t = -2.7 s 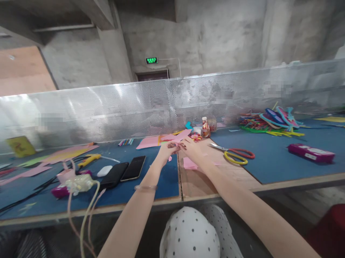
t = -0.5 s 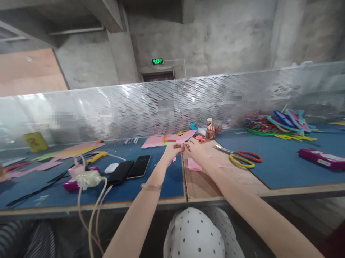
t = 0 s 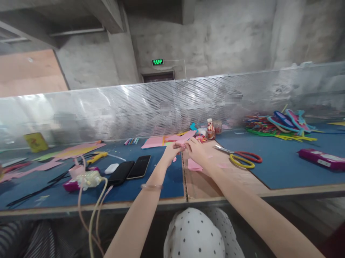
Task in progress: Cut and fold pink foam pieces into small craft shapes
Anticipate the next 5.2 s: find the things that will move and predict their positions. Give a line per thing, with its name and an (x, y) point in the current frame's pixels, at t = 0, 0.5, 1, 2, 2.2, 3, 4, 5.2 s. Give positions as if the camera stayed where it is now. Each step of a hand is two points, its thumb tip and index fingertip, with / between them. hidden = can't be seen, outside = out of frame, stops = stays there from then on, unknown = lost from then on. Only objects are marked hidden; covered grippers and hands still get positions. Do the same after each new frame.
left hand: (187, 148)/(183, 147) (186, 147)/(182, 146) (187, 148)/(184, 147) (185, 144)/(186, 148) (183, 141)/(187, 147) (184, 146)/(184, 146) stops

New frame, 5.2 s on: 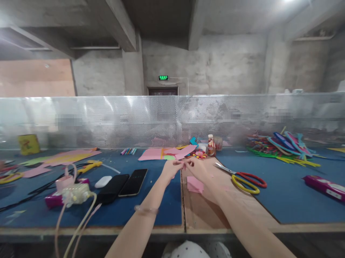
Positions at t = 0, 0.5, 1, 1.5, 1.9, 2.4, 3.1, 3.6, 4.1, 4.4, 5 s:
small folded pink foam piece: (184, 163) (183, 162) (181, 162) (180, 160) (182, 162) (182, 162) (183, 162) (181, 158) (181, 160) (181, 164) (167, 161)
left hand: (185, 164)/(184, 165) (183, 162)/(183, 163) (182, 160)/(183, 162) (181, 159)/(180, 160) (182, 160)/(182, 161) (184, 162)/(183, 162) (185, 163)/(183, 164) (183, 161)/(181, 160) (181, 162)/(180, 162) (181, 163)/(181, 164) (173, 160)/(172, 161)
right hand: (187, 163)/(185, 167) (185, 161)/(183, 162) (185, 163)/(183, 163) (184, 168)/(179, 162) (185, 160)/(184, 163) (185, 160)/(184, 163) (185, 161)/(183, 163) (185, 157)/(184, 159) (182, 159)/(181, 163) (183, 162)/(183, 166) (189, 154)/(187, 160)

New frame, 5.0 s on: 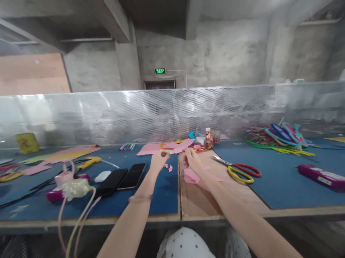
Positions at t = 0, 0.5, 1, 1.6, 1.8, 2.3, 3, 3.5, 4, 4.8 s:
pink foam square: (191, 175) (191, 175) (190, 174) (180, 156) (180, 157) (180, 161) (180, 161) (183, 166) stops
left hand: (170, 154)/(169, 155) (162, 162)/(162, 161) (169, 156)/(171, 154) (181, 156)/(179, 159) (181, 157)/(180, 159) (180, 154)/(179, 160) (181, 156)/(182, 159) (184, 160)/(186, 162) stops
right hand: (185, 147)/(184, 154) (199, 158)/(201, 160) (191, 171)/(193, 169) (187, 152)/(186, 151) (188, 155)/(187, 154) (184, 158)/(181, 157) stops

